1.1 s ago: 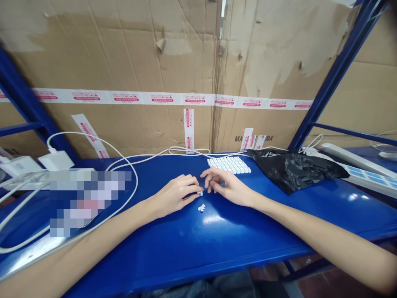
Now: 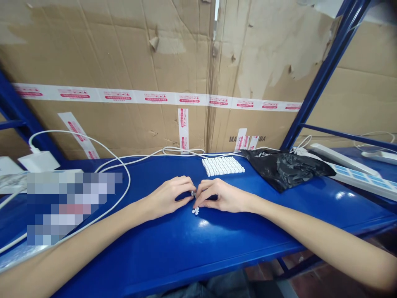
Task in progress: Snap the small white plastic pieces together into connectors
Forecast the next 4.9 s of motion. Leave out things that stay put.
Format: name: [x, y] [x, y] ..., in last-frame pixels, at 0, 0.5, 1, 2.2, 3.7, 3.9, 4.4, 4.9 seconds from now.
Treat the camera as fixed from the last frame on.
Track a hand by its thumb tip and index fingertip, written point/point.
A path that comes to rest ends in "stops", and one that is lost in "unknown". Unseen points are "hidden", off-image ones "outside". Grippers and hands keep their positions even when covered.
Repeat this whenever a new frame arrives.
white plastic connector: hidden hidden [207, 183] [190, 180] [191, 184] stops
left hand: [193, 196]/[196, 199] [194, 198]/[198, 198] [194, 197]/[199, 198] [192, 185]/[189, 182] [191, 187]/[191, 183] [189, 185]/[190, 182] [190, 188]/[188, 187] [191, 189]/[192, 183]
right hand: [198, 208]/[192, 211] [213, 171]/[209, 171] [206, 185]/[205, 187] [193, 185]/[189, 174] [191, 189]/[193, 182] [201, 187]/[199, 182] [203, 218]/[199, 217] [189, 187]/[195, 192]

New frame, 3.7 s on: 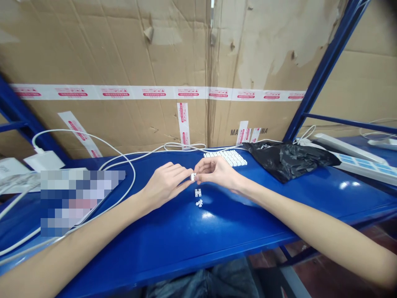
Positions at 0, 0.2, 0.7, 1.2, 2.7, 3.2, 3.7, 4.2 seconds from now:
white plastic connector: [194, 177] [192, 176] [192, 178] [194, 177] [195, 182] [201, 180] [207, 187] [205, 191]
left hand: [193, 180]/[194, 176] [192, 178]/[193, 175] [192, 181]/[190, 180] [194, 181]/[194, 176] [196, 183]/[198, 181] [199, 184]/[195, 173] [198, 192]/[199, 189] [199, 192]/[199, 191]
right hand: [194, 181]/[196, 175] [203, 179]/[201, 174] [206, 209]/[203, 208] [192, 179]/[198, 184] [202, 197]/[206, 196] [200, 186]/[199, 179] [208, 195]/[206, 186] [205, 199]/[206, 191]

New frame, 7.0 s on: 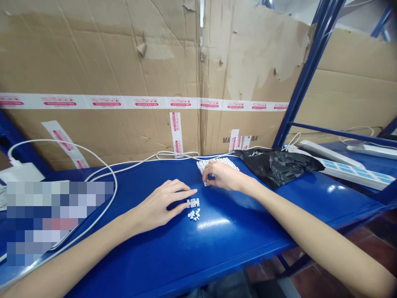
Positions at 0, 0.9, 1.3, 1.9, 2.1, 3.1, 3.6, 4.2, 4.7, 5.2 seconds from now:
white plastic connector: [206, 183] [188, 185] [187, 189] [184, 190] [185, 191] [184, 193] [188, 191] [206, 198] [199, 201] [199, 203]
left hand: [188, 202]/[200, 194] [188, 192]/[188, 187] [187, 192]/[186, 193] [184, 193]/[184, 192] [185, 195]/[185, 193] [183, 194]/[184, 194] [186, 194]/[191, 187] [187, 200]/[189, 200] [189, 202]/[189, 203] [189, 204]/[188, 204]
right hand: [208, 183]/[205, 185] [190, 190]/[189, 179] [188, 193]/[182, 174] [195, 219]/[198, 214] [191, 212]/[196, 204] [198, 219]/[197, 218] [185, 192]/[191, 183] [209, 205]/[207, 198] [201, 210]/[202, 201] [200, 212]/[200, 203]

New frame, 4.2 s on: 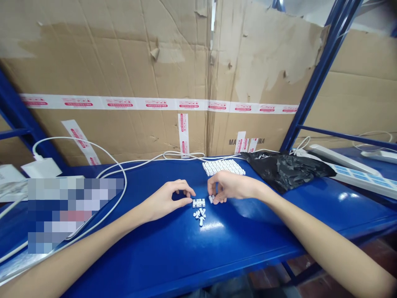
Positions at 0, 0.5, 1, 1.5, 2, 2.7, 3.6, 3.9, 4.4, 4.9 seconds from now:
white plastic connector: [212, 199] [205, 201] [205, 203] stops
white plastic connector: hidden hidden hidden hidden hidden [216, 175] [196, 185] [193, 183] [193, 189] [189, 188]
left hand: [193, 199]/[195, 199] [194, 202]/[194, 203] [194, 203]/[194, 204] [194, 201]/[193, 203] [194, 197]/[192, 203] [193, 196]/[192, 202] [194, 190]/[193, 183] [191, 188]/[194, 181] [191, 192]/[195, 190] [191, 192]/[193, 188]
right hand: [214, 206]/[213, 198] [207, 211]/[208, 202] [206, 212]/[206, 203] [205, 209]/[203, 202] [224, 176]/[217, 175] [219, 178]/[216, 178] [192, 178]/[192, 182] [192, 180]/[192, 180] [199, 190]/[202, 193] [212, 218]/[215, 221]

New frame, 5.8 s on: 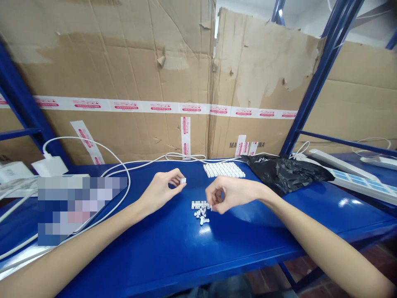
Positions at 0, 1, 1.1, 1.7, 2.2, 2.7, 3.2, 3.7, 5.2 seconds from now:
white plastic connector: [183, 180] [189, 204] stops
white plastic connector: hidden hidden hidden hidden [224, 178] [197, 183] [188, 180] [191, 184] [207, 191]
left hand: [188, 185]/[185, 186] [193, 213]/[188, 204] [192, 213]/[189, 204] [193, 200]/[191, 200] [190, 185]/[192, 194] [196, 191]/[196, 182] [190, 185]/[190, 184] [192, 186]/[193, 184] [196, 189]/[196, 182]
right hand: [216, 211]/[214, 212] [209, 213]/[210, 205] [209, 212]/[209, 204] [230, 176]/[224, 173] [226, 181]/[223, 179] [197, 189]/[199, 183] [202, 195]/[201, 191] [192, 189]/[195, 193] [205, 194]/[207, 188]

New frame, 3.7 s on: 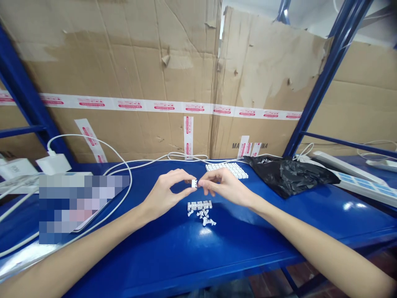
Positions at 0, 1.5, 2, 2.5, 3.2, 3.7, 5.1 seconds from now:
white plastic connector: [194, 184] [210, 191] [218, 200] [211, 204] stops
left hand: [195, 187]/[195, 184] [198, 189]/[198, 182] [188, 173]/[189, 186] stops
right hand: [195, 189]/[198, 193] [208, 195]/[209, 189] [221, 209]/[217, 200] [214, 214]/[210, 202] [232, 178]/[228, 175] [217, 215]/[217, 207] [234, 181]/[228, 174]

